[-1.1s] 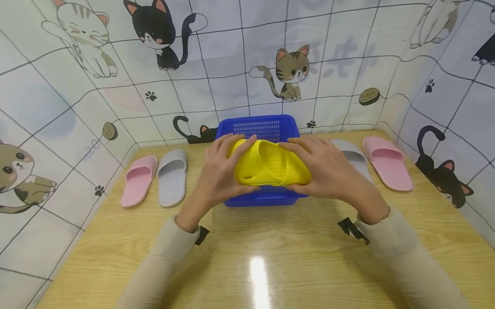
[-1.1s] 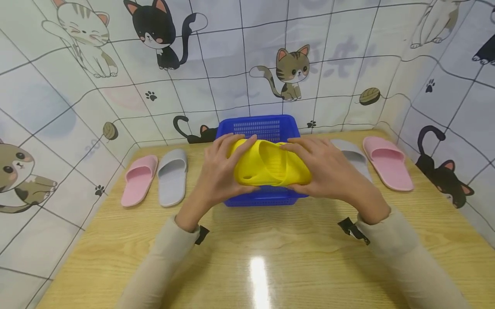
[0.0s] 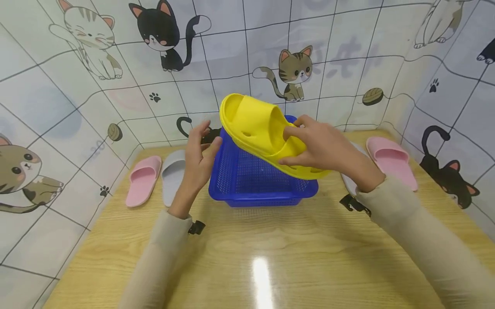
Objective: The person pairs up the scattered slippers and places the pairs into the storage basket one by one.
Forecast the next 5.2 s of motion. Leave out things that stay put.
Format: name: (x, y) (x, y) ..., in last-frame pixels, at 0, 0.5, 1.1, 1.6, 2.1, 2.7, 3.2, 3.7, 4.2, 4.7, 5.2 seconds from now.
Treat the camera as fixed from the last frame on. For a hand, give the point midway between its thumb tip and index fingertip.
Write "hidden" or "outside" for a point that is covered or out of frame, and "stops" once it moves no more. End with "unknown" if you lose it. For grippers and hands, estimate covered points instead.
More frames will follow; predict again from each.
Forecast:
nested pair of yellow slippers: (272, 140) (271, 145) (275, 156) stops
left hand: (220, 130) (223, 153) (223, 154) (224, 154) (225, 155) (226, 155) (225, 154) (227, 152) (217, 145) (208, 144) (180, 150)
right hand: (287, 154) (272, 150) (269, 150) (276, 155) (275, 160) (280, 161) (273, 137) (303, 133) (324, 143) (330, 145) (355, 137)

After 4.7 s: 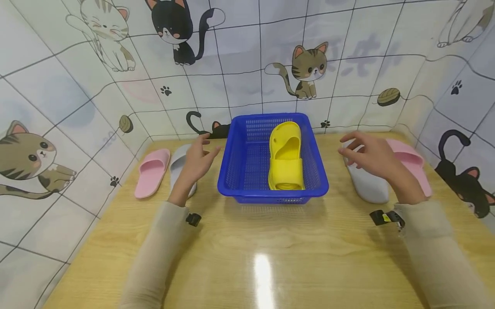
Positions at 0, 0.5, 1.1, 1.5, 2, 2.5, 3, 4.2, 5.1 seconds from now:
light gray slipper: (177, 170) (177, 170) (177, 170) (185, 172) (184, 173) (191, 157) (196, 138) (244, 133) (251, 137)
light gray slipper: (367, 179) (367, 179) (367, 179) (367, 169) (364, 174) (359, 156) (357, 141) hidden (336, 138)
left hand: (217, 140) (190, 145) (191, 156) (192, 162) (189, 164) (190, 148) (194, 138) (225, 137) (227, 139)
right hand: (342, 145) (369, 138) (367, 146) (360, 155) (361, 158) (364, 136) (369, 134) (346, 140) (342, 137)

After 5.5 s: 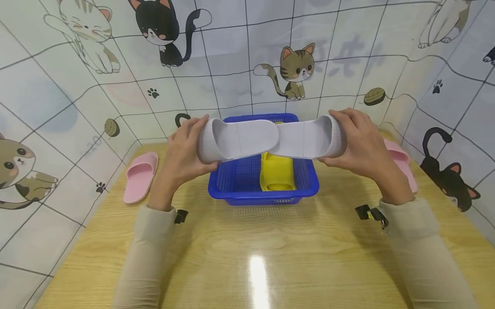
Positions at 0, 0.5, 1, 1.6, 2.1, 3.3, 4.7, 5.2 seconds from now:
light gray slipper: (238, 140) (240, 142) (242, 143) (244, 144) (246, 145) (250, 147) (253, 150) (254, 151)
light gray slipper: (306, 140) (305, 141) (304, 142) (303, 143) (301, 144) (299, 146) (301, 148) (302, 149)
left hand: (217, 141) (220, 144) (222, 145) (224, 146) (226, 147) (229, 149) (234, 151) (235, 152)
right hand: (329, 136) (329, 136) (328, 137) (327, 139) (326, 141) (322, 143) (319, 145) (318, 146)

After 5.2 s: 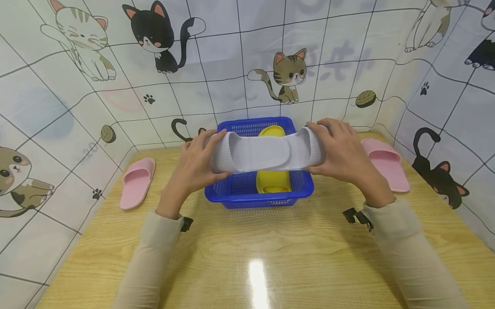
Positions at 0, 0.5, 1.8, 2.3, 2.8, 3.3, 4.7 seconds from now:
light gray slipper: (249, 154) (250, 154) (254, 157) (254, 158) (255, 158) stops
left hand: (231, 155) (231, 156) (235, 158) (237, 158) (238, 158) (239, 159) (242, 159)

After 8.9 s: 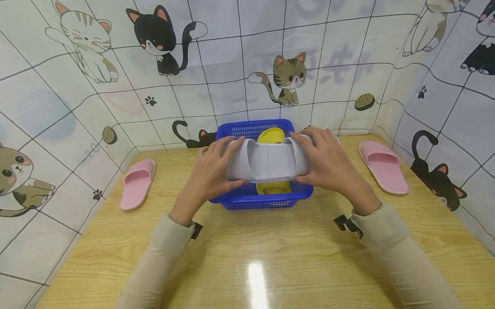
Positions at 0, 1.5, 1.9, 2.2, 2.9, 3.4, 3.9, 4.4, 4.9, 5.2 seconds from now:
right hand: (296, 158) (292, 161) (291, 162) (291, 163) (289, 163) stops

